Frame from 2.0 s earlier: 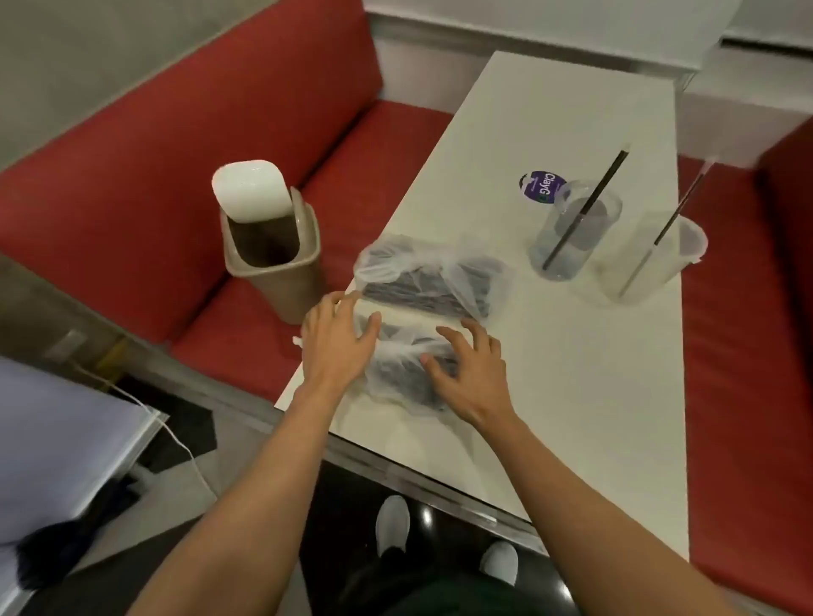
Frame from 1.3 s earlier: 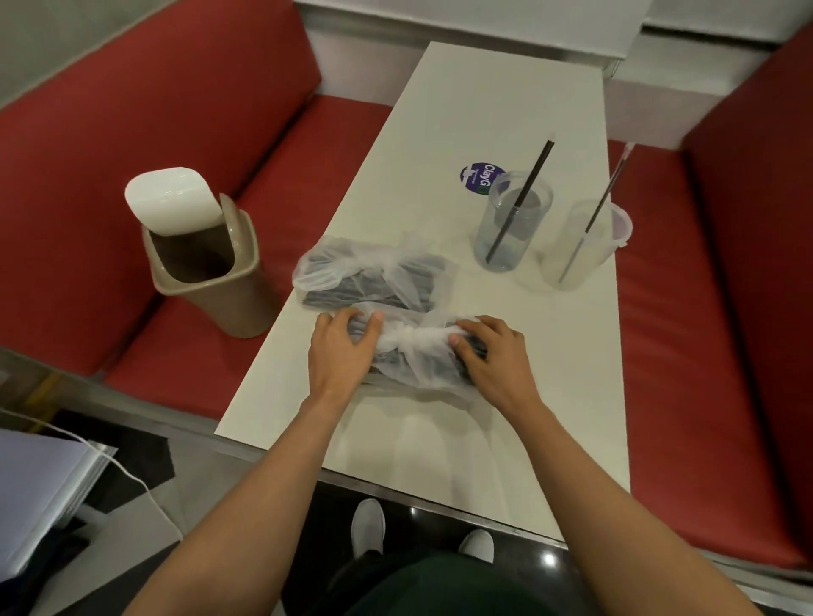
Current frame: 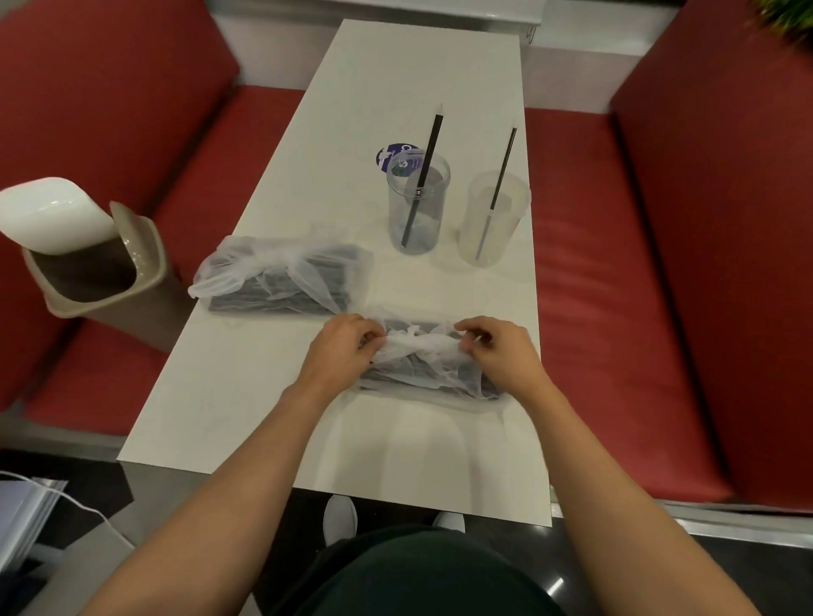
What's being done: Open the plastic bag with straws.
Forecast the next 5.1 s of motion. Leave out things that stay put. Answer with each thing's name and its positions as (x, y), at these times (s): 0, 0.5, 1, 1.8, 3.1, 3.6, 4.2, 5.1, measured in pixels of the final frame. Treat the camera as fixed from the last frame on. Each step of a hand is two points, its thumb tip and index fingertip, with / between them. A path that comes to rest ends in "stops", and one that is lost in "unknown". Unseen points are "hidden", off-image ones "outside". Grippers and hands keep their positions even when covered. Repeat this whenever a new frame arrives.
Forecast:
translucent plastic bag of straws: (423, 361) (425, 362) (433, 362) (416, 366) (431, 376) (435, 371) (435, 355) (444, 377)
left hand: (381, 340)/(384, 338) (388, 333)/(388, 327) (366, 335)/(380, 335) (384, 330)/(363, 369) (378, 318)/(391, 322) (381, 323)/(377, 339) (385, 305)/(385, 313) (397, 364)/(402, 356)
right hand: (470, 343)/(457, 330) (467, 333)/(459, 331) (495, 327)/(475, 313) (459, 337)/(464, 346) (473, 314)/(473, 333) (482, 347)/(493, 321) (493, 334)/(493, 310) (509, 332)/(492, 319)

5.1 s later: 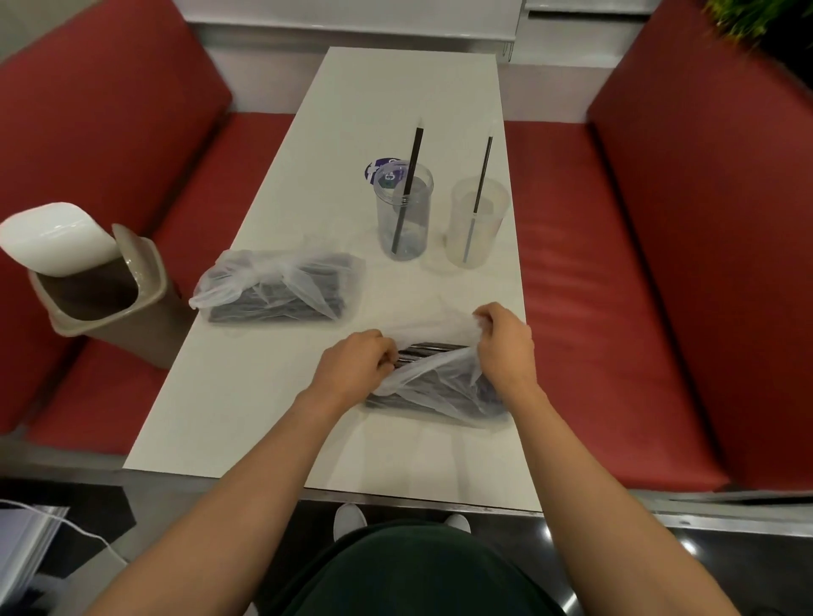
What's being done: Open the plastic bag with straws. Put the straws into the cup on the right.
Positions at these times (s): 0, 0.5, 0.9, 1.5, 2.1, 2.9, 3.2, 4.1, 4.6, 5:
translucent plastic bag of straws: (436, 372) (439, 369) (445, 342) (433, 360) (438, 361) (436, 363) (433, 362) (433, 362) (433, 368) (429, 368)
left hand: (390, 361)/(395, 354) (415, 401)/(395, 306) (421, 363)/(400, 299) (401, 399)/(393, 311) (399, 395)/(390, 309) (393, 383)/(389, 334) (396, 382)/(389, 340) (391, 383)/(398, 313) (383, 354)/(390, 316) (375, 387)/(384, 319)
right hand: (496, 327)/(479, 315) (496, 339)/(494, 333) (507, 319)/(503, 312) (489, 363)/(479, 351) (522, 334)/(514, 326) (484, 371)/(487, 349) (471, 389)/(454, 341) (468, 392)/(467, 331) (438, 362)/(441, 340) (430, 376)/(430, 351)

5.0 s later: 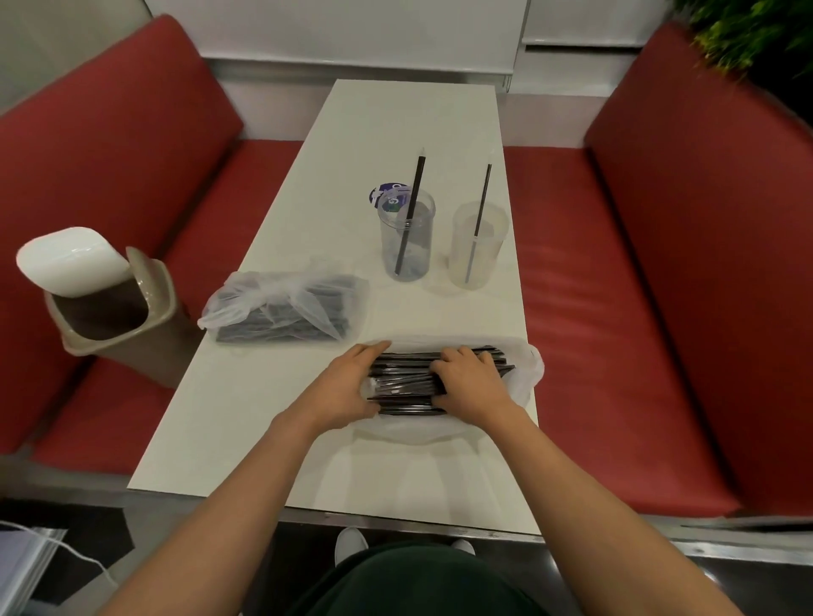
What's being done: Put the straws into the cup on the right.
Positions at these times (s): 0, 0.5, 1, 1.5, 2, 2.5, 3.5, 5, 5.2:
bunch of wrapped black straws: (438, 371) (448, 313) (414, 308) (377, 290) (382, 286) (391, 216) (415, 232) (394, 223) (410, 224)
bunch of wrapped black straws: hidden hidden hidden (407, 301) (412, 305) (555, 121) (489, 181) stops
left hand: (379, 407)/(387, 338) (400, 335)/(385, 302) (422, 316)/(428, 291) (385, 303)/(394, 306) (389, 304)/(401, 307) (399, 239)/(394, 243) (418, 242)/(419, 257) (398, 241)/(403, 257) (401, 238)/(413, 265)
right hand: (433, 395)/(432, 370) (435, 304)/(433, 307) (400, 281)/(402, 271) (399, 272)/(393, 277) (408, 282)/(404, 283) (548, 116)/(543, 120) (505, 205)/(539, 183) (547, 139)/(543, 146) (541, 141)/(542, 152)

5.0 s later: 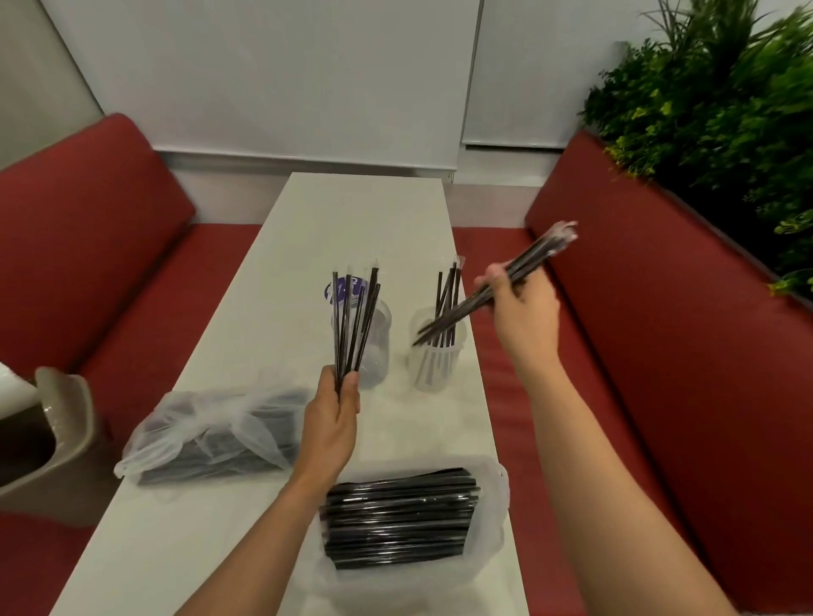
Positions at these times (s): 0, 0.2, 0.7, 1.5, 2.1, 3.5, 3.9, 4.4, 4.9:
bunch of wrapped black straws: (347, 349) (364, 349) (374, 354) (398, 373) (464, 279) (443, 312) stops
bunch of wrapped black straws: (495, 286) (488, 280) (448, 314) (448, 312) (448, 312) (448, 312) hidden hidden hidden
bunch of wrapped black straws: hidden hidden hidden hidden hidden hidden (384, 531) (389, 526) (395, 463)
left hand: (352, 371)/(358, 386) (355, 367)/(369, 391) (367, 371)/(386, 377) (391, 392)/(406, 368) (400, 327)/(403, 322) (395, 433)/(400, 417) (345, 583)/(335, 511) (341, 583)/(322, 496) (366, 520)/(342, 473)
right hand: (495, 268)/(492, 275) (489, 263)/(491, 271) (442, 308)/(463, 294) (410, 335)/(408, 342) (484, 247)/(484, 251) (442, 419)/(440, 416) (381, 561)/(385, 523) (380, 545)/(388, 520) (390, 476)/(389, 466)

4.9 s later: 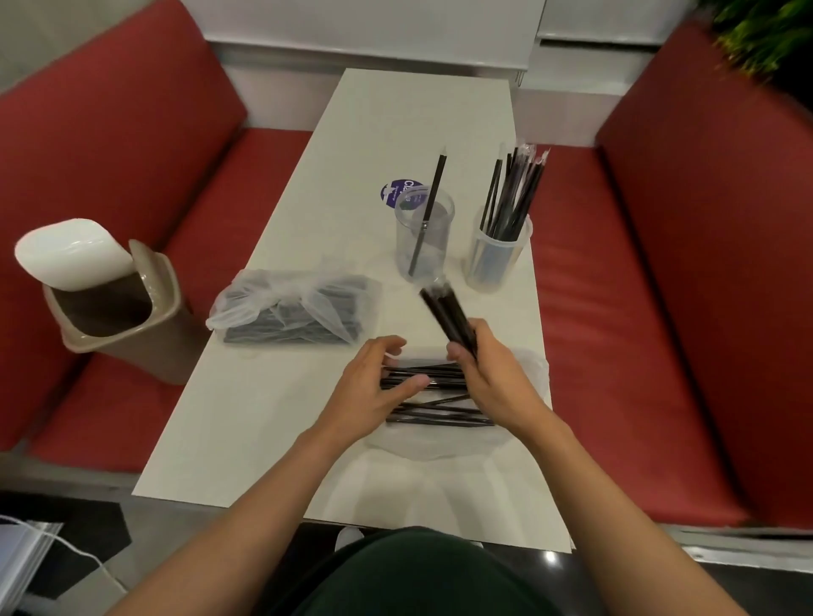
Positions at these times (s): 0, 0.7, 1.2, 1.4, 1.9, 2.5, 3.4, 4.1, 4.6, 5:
bunch of wrapped black straws: (457, 333) (424, 315) (425, 317) (423, 322) (421, 300) (394, 273) (420, 257) (429, 259) (439, 286) (432, 269)
bunch of wrapped black straws: hidden hidden hidden hidden (460, 307) (502, 244) (508, 206) (516, 195) stops
left hand: (427, 377)/(405, 341) (440, 330)/(437, 323) (428, 324)/(441, 322) (429, 327)/(441, 319) (432, 312)/(443, 305) (410, 286)/(415, 302) (426, 265)/(429, 282) (437, 277)/(441, 289) (443, 292)/(450, 301) (443, 286)/(451, 302)
right hand: (452, 343)/(451, 336) (439, 296)/(432, 294) (437, 302)/(431, 290) (432, 308)/(426, 296) (454, 293)/(452, 285) (488, 241)/(489, 235) (482, 221)/(505, 208) (437, 233)/(434, 236) (448, 262)/(447, 258) (470, 262)/(467, 259)

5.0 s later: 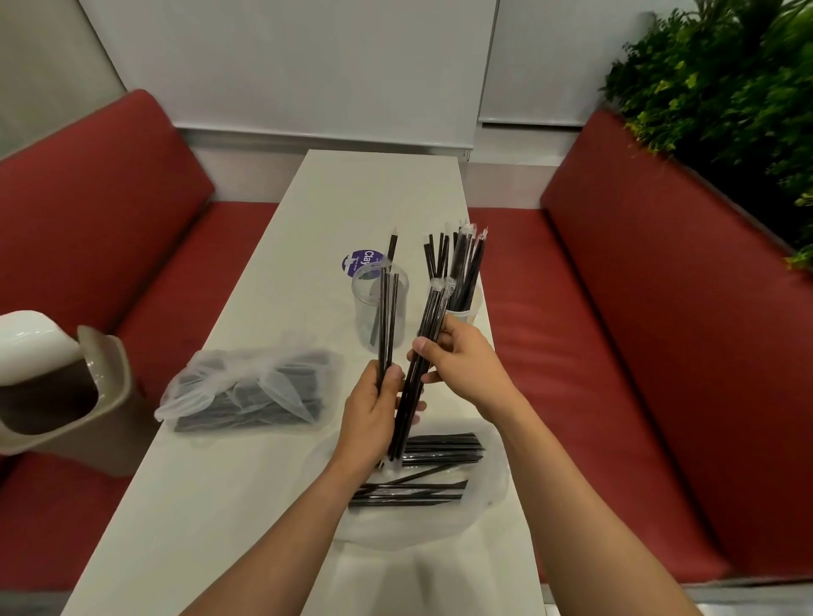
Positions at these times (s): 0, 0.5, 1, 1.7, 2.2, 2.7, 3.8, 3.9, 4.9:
bunch of wrapped black straws: (385, 349) (379, 317) (392, 316) (398, 316) (441, 316) (532, 226) (463, 286) stops
bunch of wrapped black straws: (418, 371) (535, 209) (465, 277) (470, 269) (470, 269) (470, 269) hidden hidden hidden
left hand: (396, 365)/(406, 379) (370, 328)/(393, 349) (390, 335)/(406, 331) (396, 337)/(409, 332) (429, 350)/(447, 355) (444, 309)/(443, 295) (419, 349)/(422, 341) (395, 399)/(395, 397) (351, 521)/(326, 475)
right hand: (421, 340)/(417, 337) (534, 204)/(539, 210) (454, 290)/(466, 294) (483, 288)/(495, 278) (441, 309)/(441, 317) (551, 207)/(548, 213) (473, 324)/(473, 328) (445, 375)/(445, 377) (389, 494)/(392, 472)

